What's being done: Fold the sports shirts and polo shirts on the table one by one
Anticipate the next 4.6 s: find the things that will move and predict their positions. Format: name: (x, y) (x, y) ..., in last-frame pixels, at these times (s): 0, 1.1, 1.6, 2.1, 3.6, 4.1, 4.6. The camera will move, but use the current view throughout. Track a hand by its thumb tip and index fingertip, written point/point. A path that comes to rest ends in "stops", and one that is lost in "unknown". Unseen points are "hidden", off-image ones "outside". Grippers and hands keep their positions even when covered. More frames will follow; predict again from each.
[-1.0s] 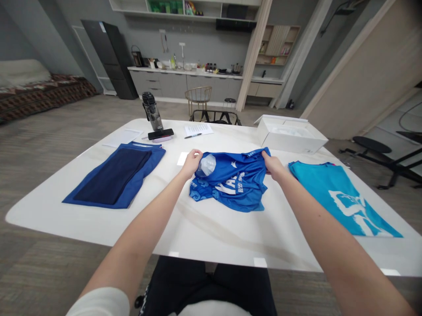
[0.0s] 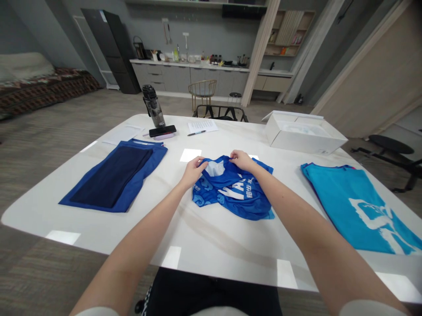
blue Yantai Marathon sports T-shirt: (232, 188) (279, 166) (228, 209) (229, 190) (229, 178) stops
left hand: (208, 163)/(206, 162) outside/(209, 3) (206, 173)/(208, 173) (207, 143)/(205, 145) (198, 154)/(190, 149) (197, 155)/(189, 149) (202, 153)/(193, 147)

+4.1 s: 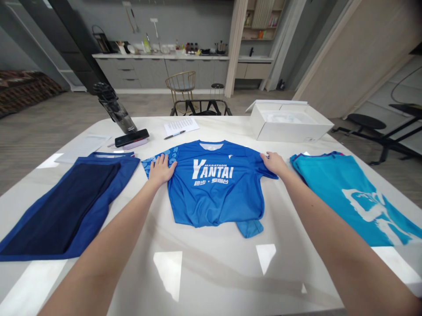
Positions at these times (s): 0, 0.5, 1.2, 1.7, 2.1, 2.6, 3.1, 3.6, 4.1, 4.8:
blue Yantai Marathon sports T-shirt: (216, 183) (215, 185) (217, 187) (217, 188) (218, 185) (214, 179) (215, 188) (216, 184) (219, 214) (218, 219)
left hand: (176, 162)/(167, 156) (181, 160)/(171, 153) (207, 160)/(200, 152) unknown
right hand: (260, 156)/(265, 155) (259, 158)/(257, 155) (265, 149)/(270, 149) (221, 152)/(225, 145) (220, 146)/(225, 139) (216, 170)/(215, 162) (231, 217)/(235, 220) (242, 213)/(241, 208) (260, 237)/(262, 236) (254, 284)/(253, 275)

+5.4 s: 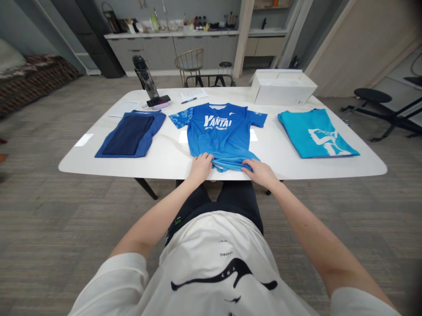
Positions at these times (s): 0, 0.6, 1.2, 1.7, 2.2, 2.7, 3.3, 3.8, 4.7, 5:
blue Yantai Marathon sports T-shirt: (220, 135) (219, 134) (219, 143) (220, 143) (219, 143) (222, 149) (221, 149) (221, 148) (221, 142) (221, 141)
left hand: (209, 163)/(214, 160) (187, 150)/(194, 147) (199, 166)/(198, 166) (191, 161)/(192, 162) (190, 148)/(192, 145) (196, 115)/(190, 112) (192, 112)/(186, 110) (202, 110)/(197, 108) (201, 98)/(200, 98) (210, 109)/(207, 107)
right hand: (243, 169)/(243, 165) (258, 160)/(256, 160) (249, 168)/(248, 167) (246, 158)/(249, 160) (246, 144)/(251, 148) (237, 112)/(243, 109) (247, 111)/(255, 110) (230, 108)/(236, 106) (233, 96)/(234, 99) (227, 108)/(229, 106)

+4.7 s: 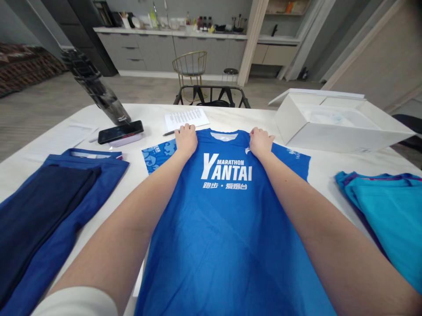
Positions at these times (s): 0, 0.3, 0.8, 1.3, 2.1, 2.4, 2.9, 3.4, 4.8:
blue Yantai Marathon sports T-shirt: (228, 213) (227, 215) (229, 230) (230, 248) (232, 279) (231, 280) (235, 286) (234, 292) (233, 292)
left hand: (195, 132)/(194, 130) (211, 156)/(206, 146) (229, 196)/(225, 178) (222, 257)/(221, 223) outside/(193, 315) outside outside/(211, 313) outside outside
right hand: (251, 132)/(251, 134) (241, 154)/(243, 147) (229, 190)/(229, 175) (241, 249)/(239, 218) outside/(277, 285) outside/(298, 293) outside/(260, 299) outside outside

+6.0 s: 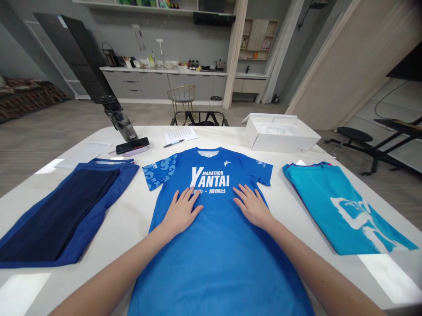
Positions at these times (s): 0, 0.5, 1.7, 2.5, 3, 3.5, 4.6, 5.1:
blue Yantai Marathon sports T-shirt: (213, 219) (219, 214) (204, 209) (200, 210) (197, 212) (202, 224) (202, 242) (194, 242)
left hand: (201, 206)/(201, 191) (231, 153)/(232, 149) unknown
right hand: (235, 199)/(233, 189) (266, 162)/(266, 161) (210, 142)/(210, 145) (224, 145)/(224, 146) (217, 153)/(218, 149) (222, 194)/(220, 186) outside/(276, 305) outside/(237, 309)

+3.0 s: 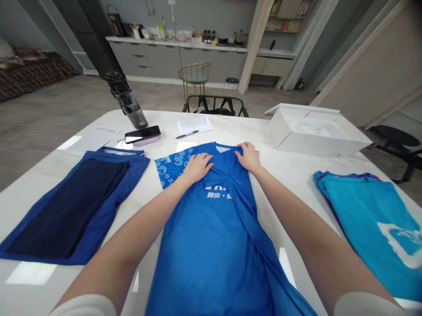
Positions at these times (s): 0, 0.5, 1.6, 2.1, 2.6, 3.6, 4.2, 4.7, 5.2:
blue Yantai Marathon sports T-shirt: (211, 216) (217, 233) (222, 265) (214, 266) (214, 263) (215, 234) (215, 219) (214, 216) (212, 215)
left hand: (212, 163)/(212, 157) (222, 198)/(230, 190) (262, 268)/(265, 260) (240, 307)/(245, 295) (240, 286)/(245, 274) (213, 194)/(215, 189) (207, 159)/(203, 160) (175, 158)/(177, 156) (165, 158)/(163, 159)
right hand: (237, 151)/(237, 146) (242, 203)/(239, 192) outside outside outside (241, 185)/(239, 182) (241, 147)/(241, 148) (240, 148)/(239, 148) (197, 146)/(195, 144)

